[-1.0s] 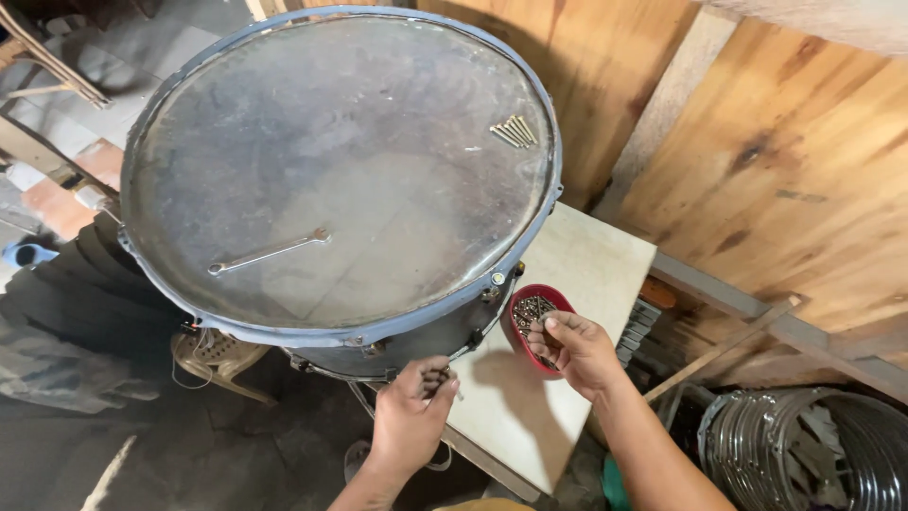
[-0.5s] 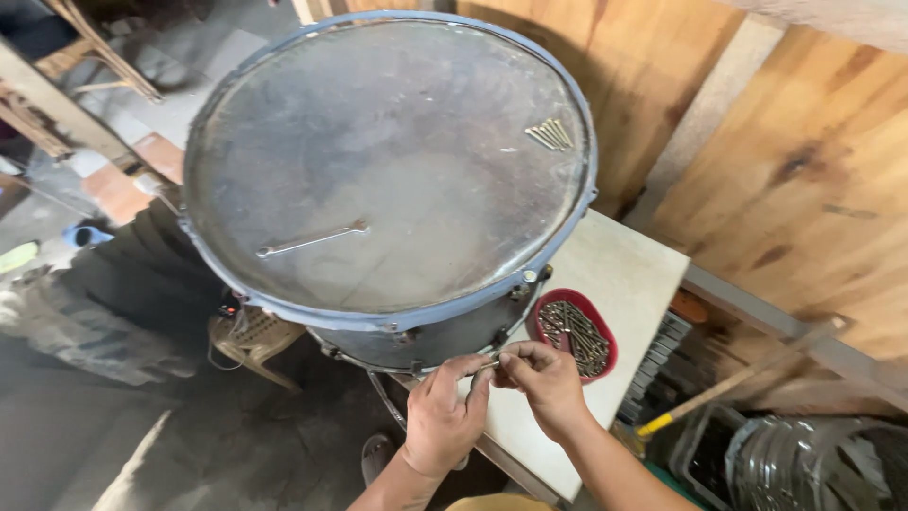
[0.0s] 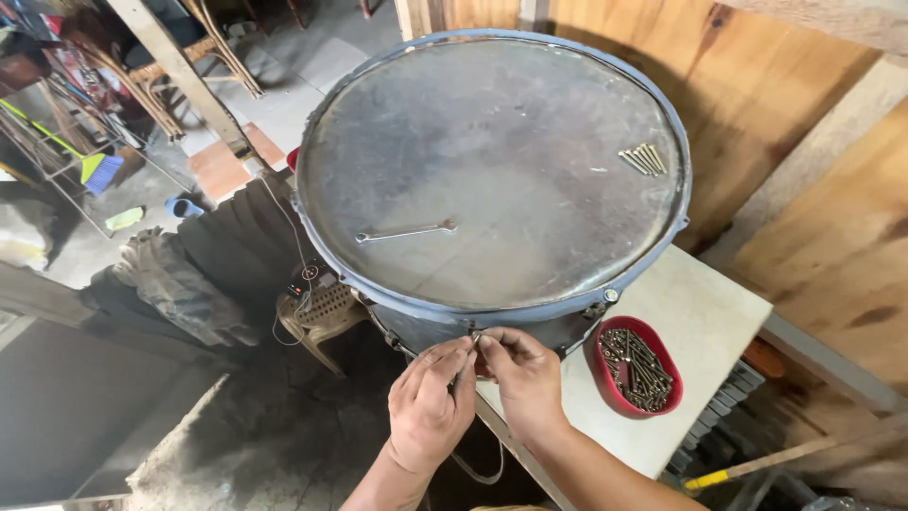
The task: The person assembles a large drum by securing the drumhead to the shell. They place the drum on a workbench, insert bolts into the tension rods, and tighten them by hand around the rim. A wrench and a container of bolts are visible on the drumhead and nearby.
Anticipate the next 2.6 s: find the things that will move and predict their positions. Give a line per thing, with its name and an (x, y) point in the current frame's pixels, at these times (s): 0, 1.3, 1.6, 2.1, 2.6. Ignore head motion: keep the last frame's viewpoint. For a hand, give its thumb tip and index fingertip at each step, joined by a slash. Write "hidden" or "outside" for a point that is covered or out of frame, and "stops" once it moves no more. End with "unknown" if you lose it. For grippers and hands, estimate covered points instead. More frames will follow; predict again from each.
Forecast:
metal tension bolt: (474, 341) (457, 321) (462, 335) (463, 334) hidden
left hand: (473, 354)/(463, 355) (473, 313)/(475, 306) (476, 323)/(475, 327) (462, 317)/(462, 334) (473, 329)/(474, 338)
right hand: (483, 340)/(482, 338) (490, 322)/(498, 304) (490, 320)/(499, 304) (496, 321)/(501, 309) (494, 324)/(500, 311)

